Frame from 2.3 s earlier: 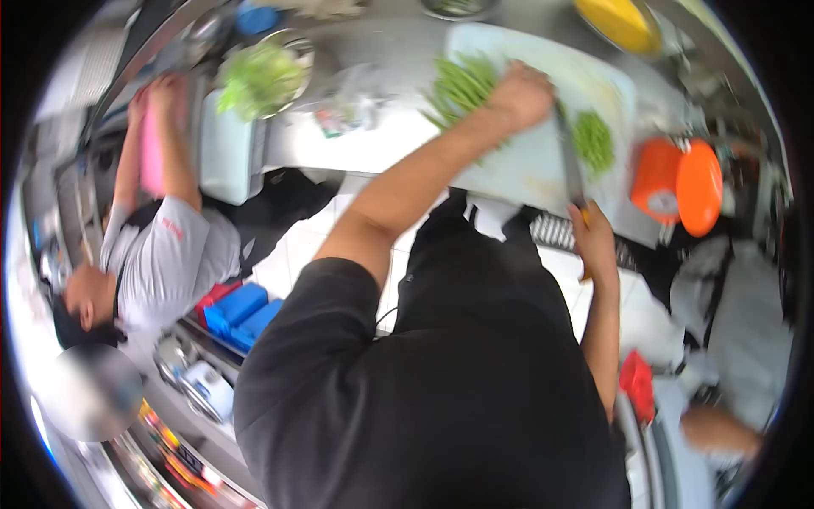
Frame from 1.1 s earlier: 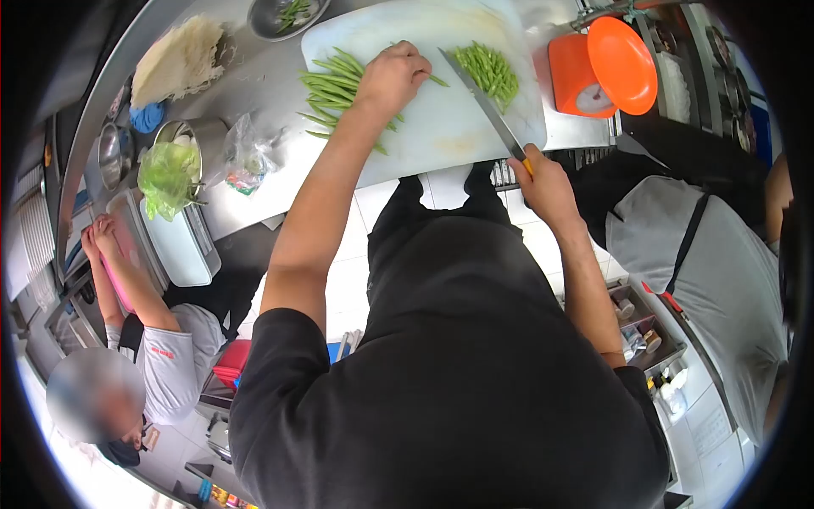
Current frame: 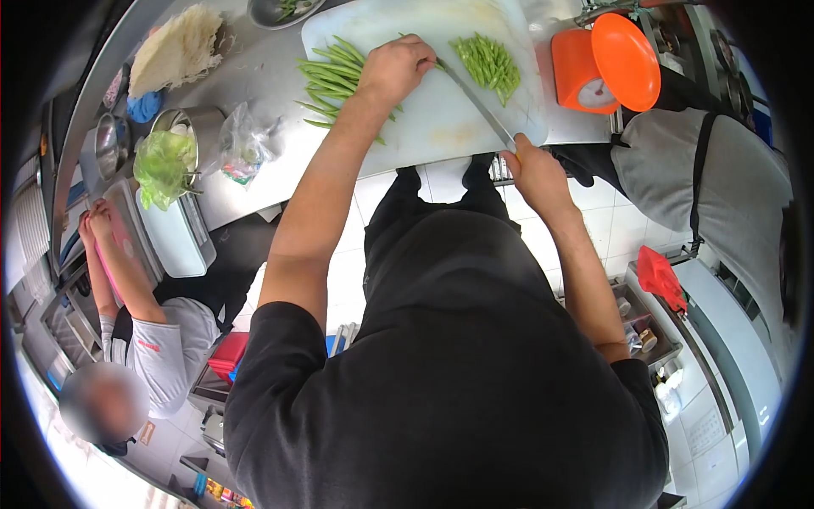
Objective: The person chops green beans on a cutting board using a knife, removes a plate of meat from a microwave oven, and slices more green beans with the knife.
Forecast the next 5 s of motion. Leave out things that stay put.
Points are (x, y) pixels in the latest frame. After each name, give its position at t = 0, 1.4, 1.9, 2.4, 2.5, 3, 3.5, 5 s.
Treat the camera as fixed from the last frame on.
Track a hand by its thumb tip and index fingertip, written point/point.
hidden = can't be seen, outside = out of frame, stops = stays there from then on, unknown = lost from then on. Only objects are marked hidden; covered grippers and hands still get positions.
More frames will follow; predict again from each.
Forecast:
knife with yellow handle: (481, 107) (478, 106) (464, 103) (487, 107) (485, 105) (485, 103) (473, 91) (473, 93)
right hand: (505, 154)/(520, 152) (504, 156)/(521, 156) (481, 143)/(497, 145) (506, 152)/(520, 152) (506, 153)/(520, 154) (509, 154)/(524, 155) (496, 138)/(512, 139) (497, 144)/(514, 146)

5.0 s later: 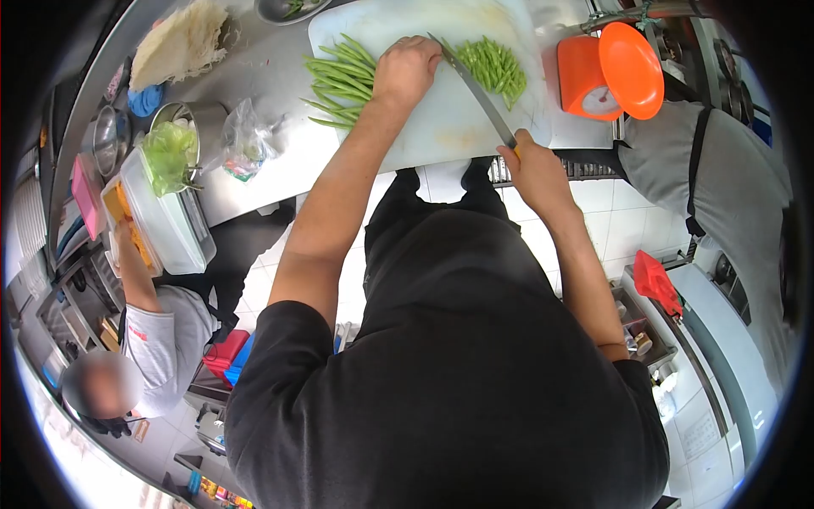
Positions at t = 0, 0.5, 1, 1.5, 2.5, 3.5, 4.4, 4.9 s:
knife with yellow handle: (481, 97) (474, 88) (483, 106) (478, 108) (499, 101) (490, 119) (485, 126) (488, 129)
left hand: (436, 57)/(436, 53) (436, 57)/(436, 52) (432, 53)/(432, 52) (432, 54)/(427, 54) (205, 119)/(201, 104) (440, 84)/(446, 81) (443, 90)/(443, 81) (443, 88)/(441, 77)
right hand: (503, 149)/(520, 151) (499, 138)/(516, 141) (503, 159)/(521, 161) (496, 160)/(514, 160) (515, 155)/(530, 155) (515, 172)/(529, 171) (507, 177)/(522, 175) (510, 180)/(525, 180)

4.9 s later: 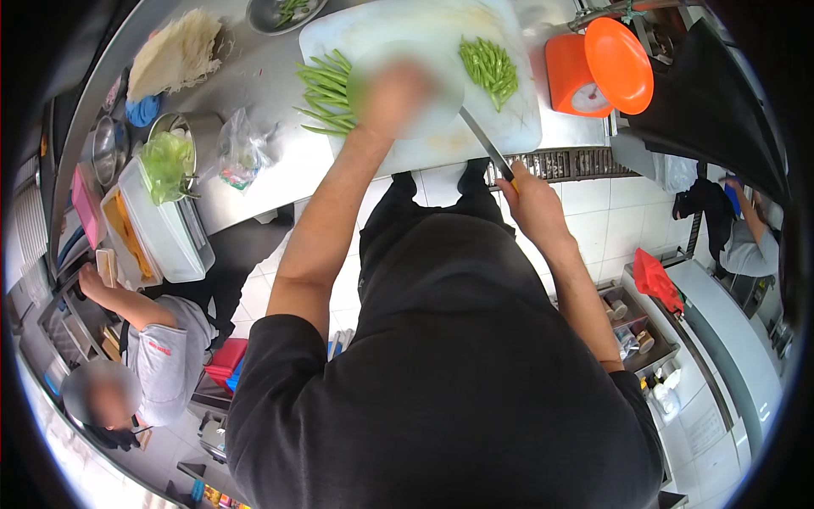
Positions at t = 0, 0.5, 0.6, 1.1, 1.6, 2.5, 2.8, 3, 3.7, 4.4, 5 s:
knife with yellow handle: (477, 131) (472, 124) (474, 128) (461, 114) (477, 124) (499, 82) stops
green bean: hidden hidden hidden (421, 73) (467, 83) (459, 50) (465, 66) (467, 68) hidden hidden hidden
left hand: (430, 93)/(427, 81) (428, 89)/(426, 79) (427, 88)/(426, 79) (426, 86)/(425, 76) (461, 92)/(461, 82) (458, 78)/(473, 62) (458, 75)/(473, 60) (462, 77)/(477, 62) (457, 73)/(473, 50) (479, 152)/(483, 135) (457, 274)/(480, 263)
right hand: (500, 181)/(515, 181) (492, 169)/(508, 169) (494, 177)/(510, 176) (490, 167)/(504, 165) (509, 164)/(517, 156) (506, 279)/(518, 271) (447, 441)/(446, 455) (445, 493)/(437, 506) (434, 319)/(422, 322) (438, 504)/(430, 504) outside

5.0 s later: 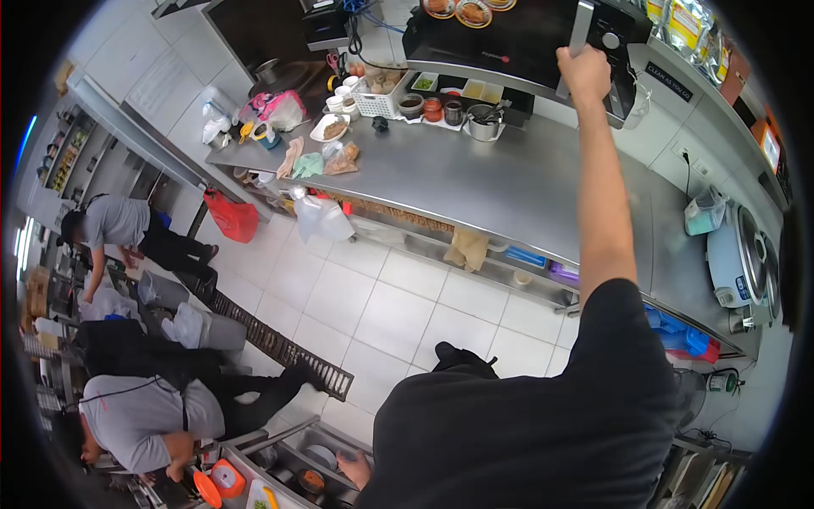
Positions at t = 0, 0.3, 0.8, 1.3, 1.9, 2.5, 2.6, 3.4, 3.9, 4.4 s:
white plate of meat: hidden hidden (514, 14) (510, 13) (500, 13) (507, 14) (508, 15) (511, 72) (573, 239) (568, 274)
black microwave door: (502, 32) (498, 27) (393, 44) (379, 45) (377, 48) (377, 48) (377, 47) (366, 47) (519, 25) (495, 20)
left hand: (358, 452)/(336, 450) (347, 390)/(328, 382) (389, 81)/(349, 68) (374, 85)/(326, 77) (362, 104)/(320, 93) (345, 92)/(330, 81) (345, 91)/(328, 79) (326, 93)/(331, 91) (556, 87)/(535, 84) (591, 62)/(571, 60)
right hand: (562, 50)/(580, 51) (513, 93)/(535, 83) (522, 31)/(518, 32) (536, 24)/(530, 29) outside/(525, 9) (532, 18)/(523, 23) (530, 19)/(521, 21) (555, 106)/(544, 110) (601, 280)/(594, 274) (596, 312)/(591, 303)

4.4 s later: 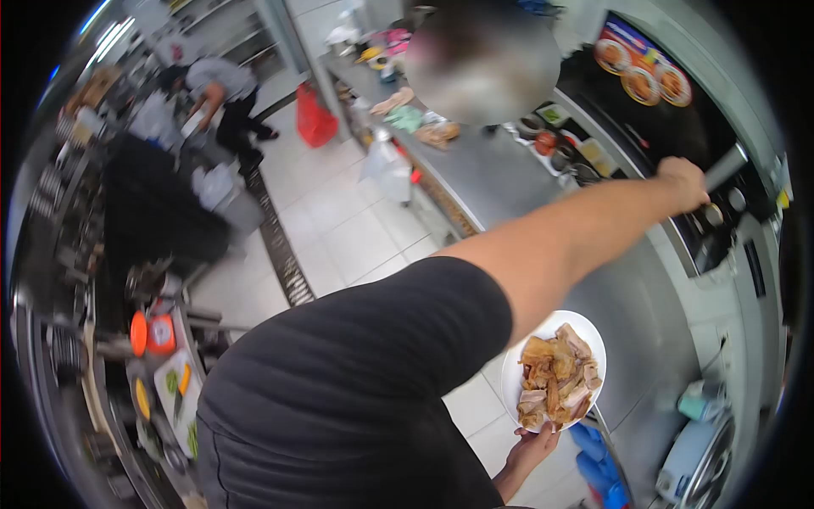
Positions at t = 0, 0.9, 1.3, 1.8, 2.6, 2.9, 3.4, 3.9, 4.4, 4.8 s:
knife with yellow handle: (181, 392) (181, 392) (181, 392) (181, 392) (181, 392) (181, 392) (209, 417) (207, 410) stops
white plate of meat: (555, 373) (241, 361) (179, 459) (182, 490) (204, 505) stops
small steel bowl of bean trimmings: hidden outside (171, 496) (163, 471) stops
left hand: (707, 205)/(691, 189) (200, 489)/(197, 489) (177, 498)/(189, 502) (167, 505)/(170, 503) (173, 479)/(176, 476) (168, 486)/(166, 487) (176, 443)/(172, 441) stops
right hand: (552, 421)/(554, 410) (294, 352)/(291, 340) (184, 444)/(187, 443) (176, 472)/(180, 473) (202, 497)/(210, 498) (182, 481)/(186, 475) (179, 413)/(171, 412) (173, 412)/(170, 407) (178, 420)/(174, 411) (177, 425)/(174, 416)

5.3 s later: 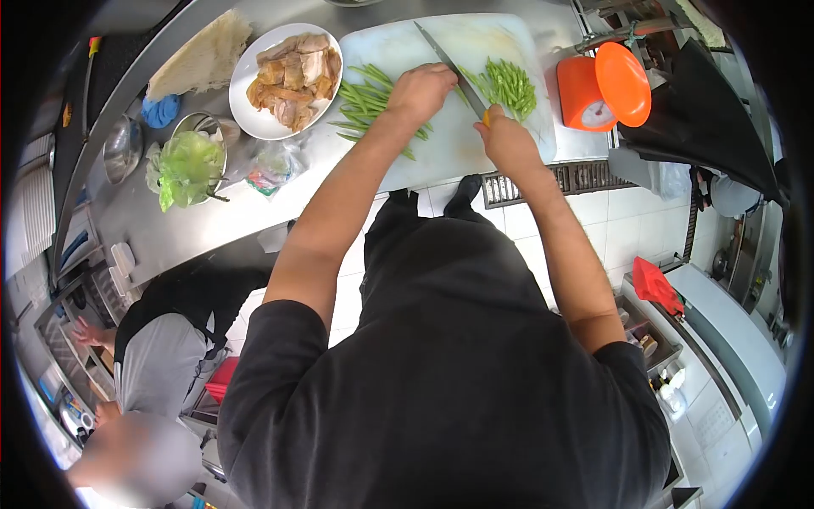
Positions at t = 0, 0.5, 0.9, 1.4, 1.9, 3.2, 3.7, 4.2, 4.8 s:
knife with yellow handle: (460, 84) (463, 83) (463, 100) (456, 81) (458, 87) (496, 90) (493, 88) (475, 103) (490, 105)
left hand: (449, 87)/(451, 83) (445, 82)/(445, 77) (442, 79)/(441, 76) (443, 81)/(442, 78) (442, 80)/(442, 77) (437, 80)/(432, 76) (189, 147)/(179, 140) (385, 83)/(391, 81) (456, 96)/(463, 93)
right hand: (478, 129)/(494, 126) (482, 124)/(498, 121) (481, 149)/(498, 148) (473, 124)/(490, 120) (473, 131)/(489, 128) (506, 136)/(519, 136) (509, 141)/(523, 139) (492, 148)/(507, 149) (504, 151)/(517, 149)

